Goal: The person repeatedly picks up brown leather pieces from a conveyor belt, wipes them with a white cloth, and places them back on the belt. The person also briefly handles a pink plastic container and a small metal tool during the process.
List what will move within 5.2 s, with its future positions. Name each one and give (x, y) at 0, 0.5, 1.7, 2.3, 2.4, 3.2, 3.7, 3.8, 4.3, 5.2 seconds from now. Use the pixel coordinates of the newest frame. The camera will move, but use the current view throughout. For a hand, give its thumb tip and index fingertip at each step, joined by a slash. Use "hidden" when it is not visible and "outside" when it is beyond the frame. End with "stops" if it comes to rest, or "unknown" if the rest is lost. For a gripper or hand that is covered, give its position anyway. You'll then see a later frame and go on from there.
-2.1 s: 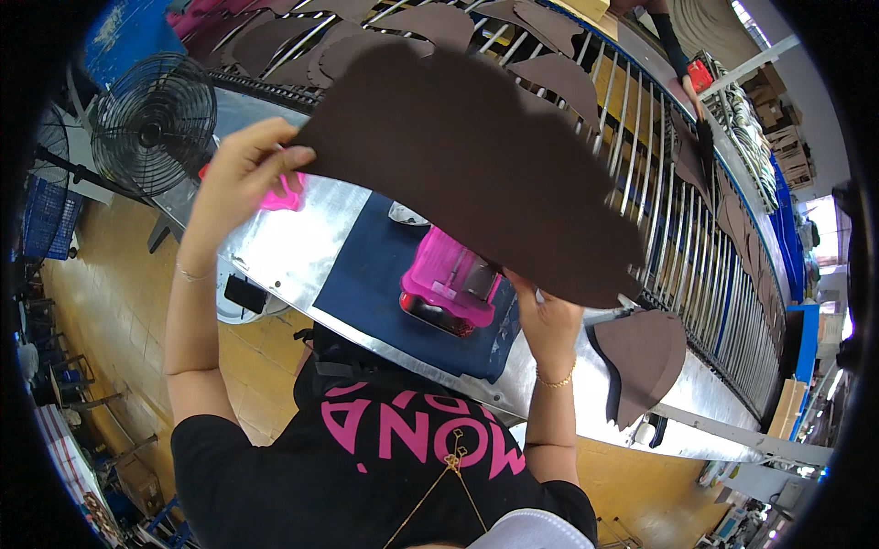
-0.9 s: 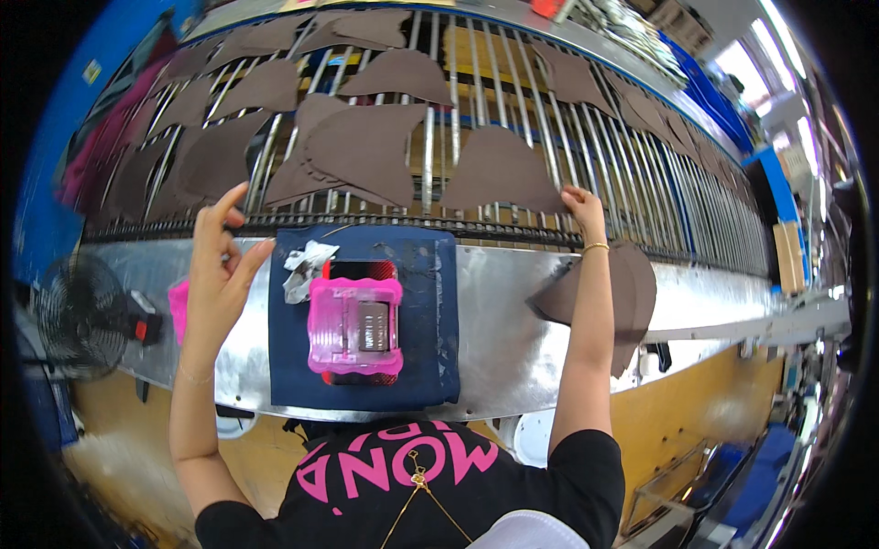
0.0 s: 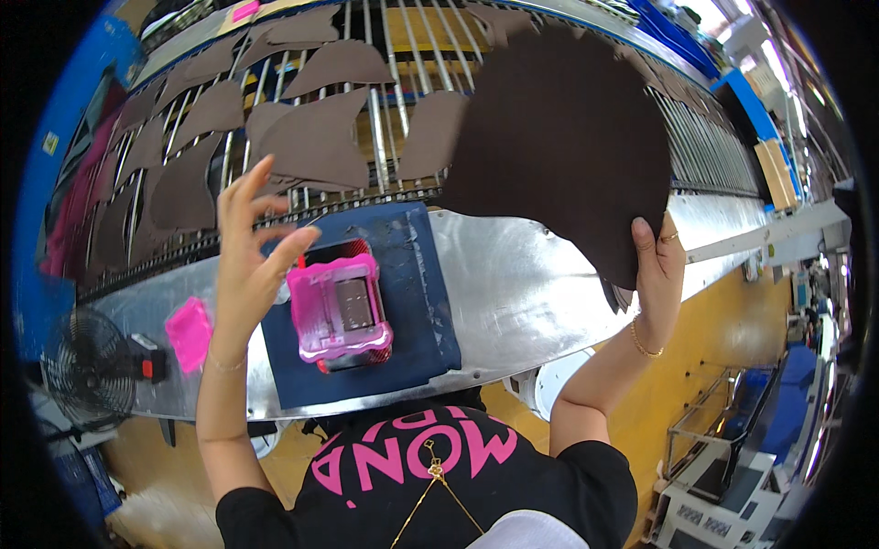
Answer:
brown leather piece: (563, 144) (244, 183) (458, 110) (389, 152) stops
brown leather piece: hidden (602, 230) (602, 230) (602, 230) (602, 230) (604, 227) (470, 85) (358, 103) (286, 254) (573, 182)
left hand: (303, 223)/(275, 166) (132, 316)/(137, 309) (312, 160)/(305, 136) (241, 211)/(232, 187) (249, 208)/(241, 183) (272, 215)/(266, 186) (297, 197)/(286, 154) (227, 202)/(224, 179) (175, 323)/(176, 315) (479, 74)/(483, 73)
right hand: (636, 217)/(629, 202) (345, 278)/(331, 258) (527, 160)/(532, 145) (473, 167)/(482, 169) (587, 199)/(589, 201) (625, 265)/(647, 263) (582, 188)/(590, 171) (491, 187)/(502, 157) (385, 289)/(364, 266) (650, 241)/(652, 238)

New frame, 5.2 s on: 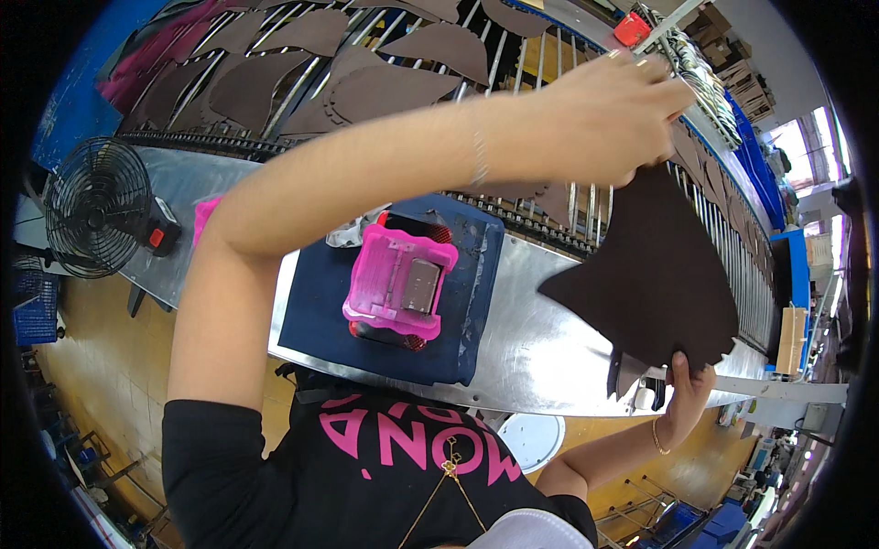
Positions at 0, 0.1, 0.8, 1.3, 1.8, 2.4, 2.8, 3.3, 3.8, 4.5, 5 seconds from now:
brown leather piece: (652, 274) (659, 246) (518, 141) (484, 136) stops
brown leather piece: (629, 373) (629, 373) (629, 373) (639, 310) (639, 317) (594, 118) (377, 119) (513, 294) (607, 103) (511, 74) (511, 74)
left hand: (639, 153)/(641, 154) (679, 124)/(684, 124) (500, 46)/(543, 18) (464, 113)/(513, 69) (465, 161)/(513, 119) (437, 165)/(443, 124) (208, 185)/(206, 181) (364, 255)/(370, 243) (441, 192)/(446, 165) (277, 214)/(273, 192) (332, 200)/(336, 177)
right hand: (679, 349)/(679, 347) (669, 326)/(669, 328) (513, 172)/(512, 173) (627, 343)/(643, 359) (629, 357)/(641, 357) (636, 281)/(644, 245) (431, 275)/(438, 258) (537, 331)/(542, 326) (644, 188)/(643, 178) (576, 110)/(586, 110) (635, 339)/(645, 352)

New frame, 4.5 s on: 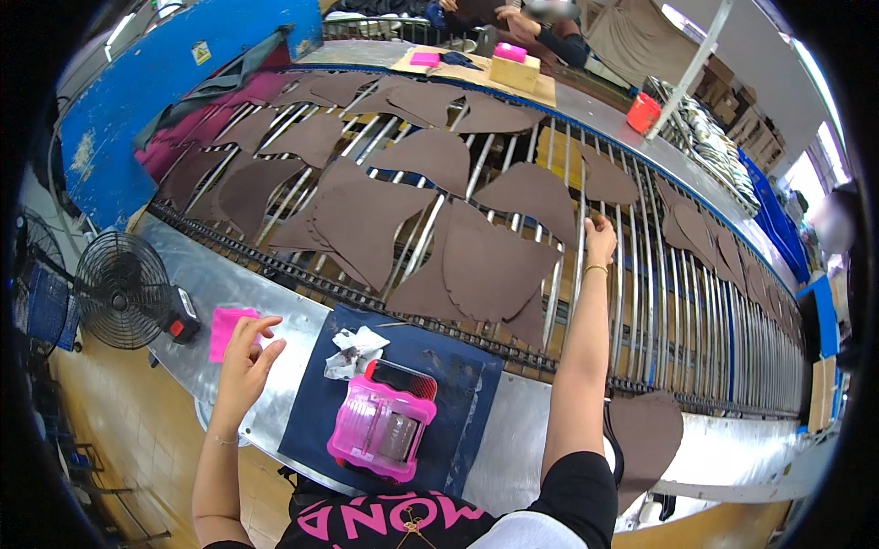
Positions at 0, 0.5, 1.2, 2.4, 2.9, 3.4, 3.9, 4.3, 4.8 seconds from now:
brown leather piece: (646, 436) (651, 431) (646, 440) (389, 427) (638, 412) (564, 285) (493, 272) (473, 271) (473, 271)
left hand: (282, 344)/(279, 322) (331, 339)/(336, 317) (346, 350)/(357, 328) (288, 377)/(288, 370) (472, 439)/(501, 399) (493, 259)/(495, 240) (449, 260)/(433, 247) (425, 261)/(413, 231) (409, 273)/(407, 244)
right hand: (590, 221)/(601, 219) (646, 454)/(657, 464) (646, 476)/(661, 468) (483, 463)/(475, 446) (660, 484)/(658, 500) (689, 426)/(694, 415) (631, 485)/(646, 493) (630, 480)/(648, 486) (638, 481)/(661, 482)

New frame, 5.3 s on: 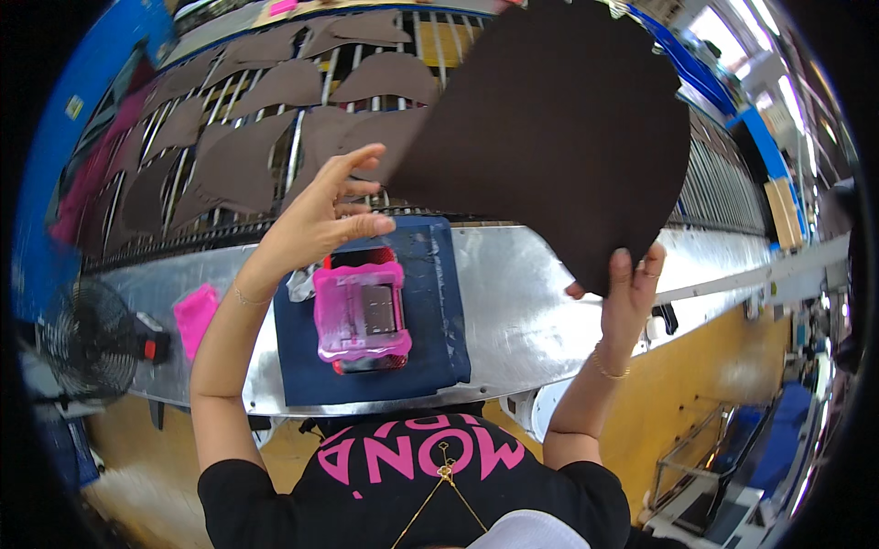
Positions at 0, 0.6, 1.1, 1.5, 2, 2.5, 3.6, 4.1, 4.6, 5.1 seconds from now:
brown leather piece: (556, 137) (350, 323) (546, 275) (548, 139) (493, 155) stops
brown leather piece: hidden (608, 247) (608, 247) (608, 247) (608, 247) (619, 252) (310, 165) (415, 271) (541, 145) (477, 68)
left hand: (375, 204)/(375, 166) (192, 301)/(196, 299) (392, 300)/(389, 290) (379, 251)/(373, 222) (320, 263)/(319, 237) (323, 267)/(326, 240) (167, 288)/(175, 279) (282, 296)/(281, 288) (414, 249)/(412, 224) (254, 269)/(246, 245)
right hand: (621, 248)/(629, 231) (422, 292)/(393, 289) (590, 307)/(590, 306) (602, 183)/(601, 173) (608, 238)/(632, 235) (623, 300)/(643, 308) (397, 284)/(402, 268) (489, 305)/(482, 291) (627, 209)/(623, 197) (529, 91)/(531, 86)

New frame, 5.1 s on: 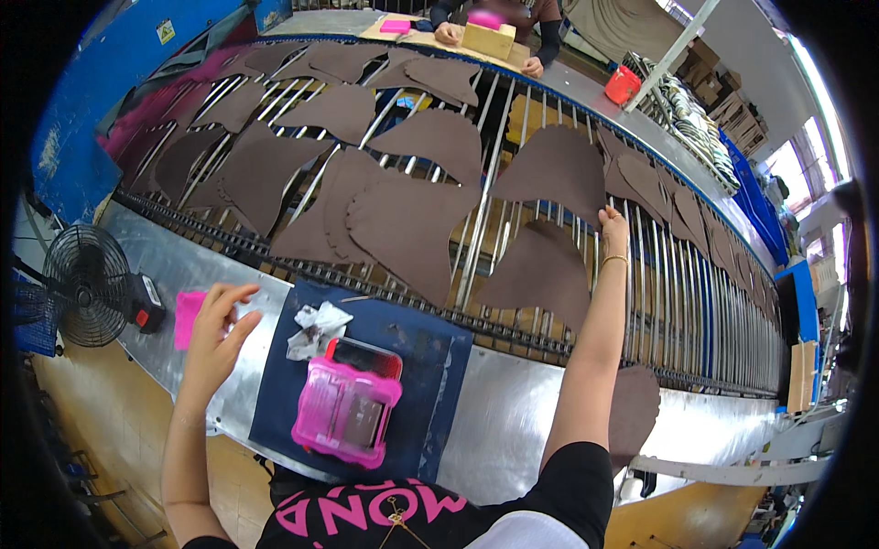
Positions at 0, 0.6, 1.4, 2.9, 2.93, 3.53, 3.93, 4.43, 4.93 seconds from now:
brown leather piece: (556, 170) (512, 179) stops
brown leather piece: (633, 409) (633, 409) (650, 404) (561, 484) (566, 481) (495, 268) (480, 264) stops
left hand: (258, 319)/(257, 291) (272, 312)/(273, 279) (300, 328)/(312, 295) (442, 409)/(436, 401) (456, 398)/(449, 390) (285, 271)/(285, 232) (302, 281)/(301, 240) (328, 293)/(332, 250) (323, 301)/(325, 259)
right hand: (599, 208)/(602, 203) (623, 256)/(628, 249) (651, 449)/(659, 445) (620, 475)/(633, 458) (637, 467)/(650, 450) (514, 299)/(522, 294) (604, 378)/(609, 374) (609, 454)/(623, 462) (618, 450)/(628, 454)

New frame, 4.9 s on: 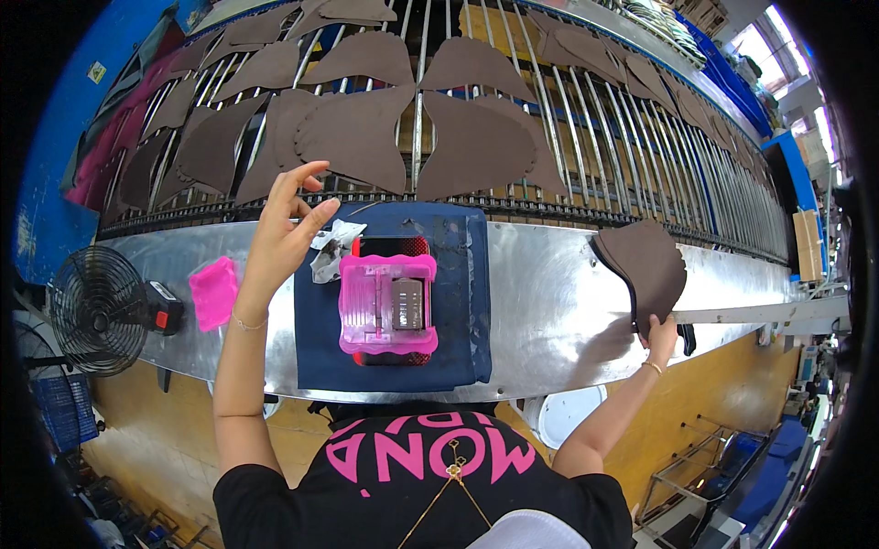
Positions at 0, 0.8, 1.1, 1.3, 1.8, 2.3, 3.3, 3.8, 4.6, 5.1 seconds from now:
brown leather piece: (646, 268) (321, 153) (334, 224) (495, 280) (590, 235) (486, 143) (482, 134) (482, 134) (482, 134) hidden
brown leather piece: hidden (627, 289) (627, 289) (627, 289) (627, 289) (627, 289) (639, 259) (641, 261) (646, 263) (527, 133)
left hand: (334, 205)/(326, 167) (167, 250)/(172, 240) (230, 298)/(232, 296) (333, 291)/(333, 280) (568, 125)/(562, 123) (579, 63)/(622, 40) (360, 154)/(371, 97) (372, 179)/(382, 121) (368, 189)/(381, 130) (365, 187)/(371, 165)
right hand: (652, 312)/(662, 317) (411, 277)/(413, 271) (456, 288)/(444, 279) (532, 317)/(532, 306) (696, 313)/(709, 287) (535, 165)/(538, 155) (652, 291)/(670, 301) (647, 303)/(662, 318) (655, 301)/(670, 306) (638, 239)/(640, 225)

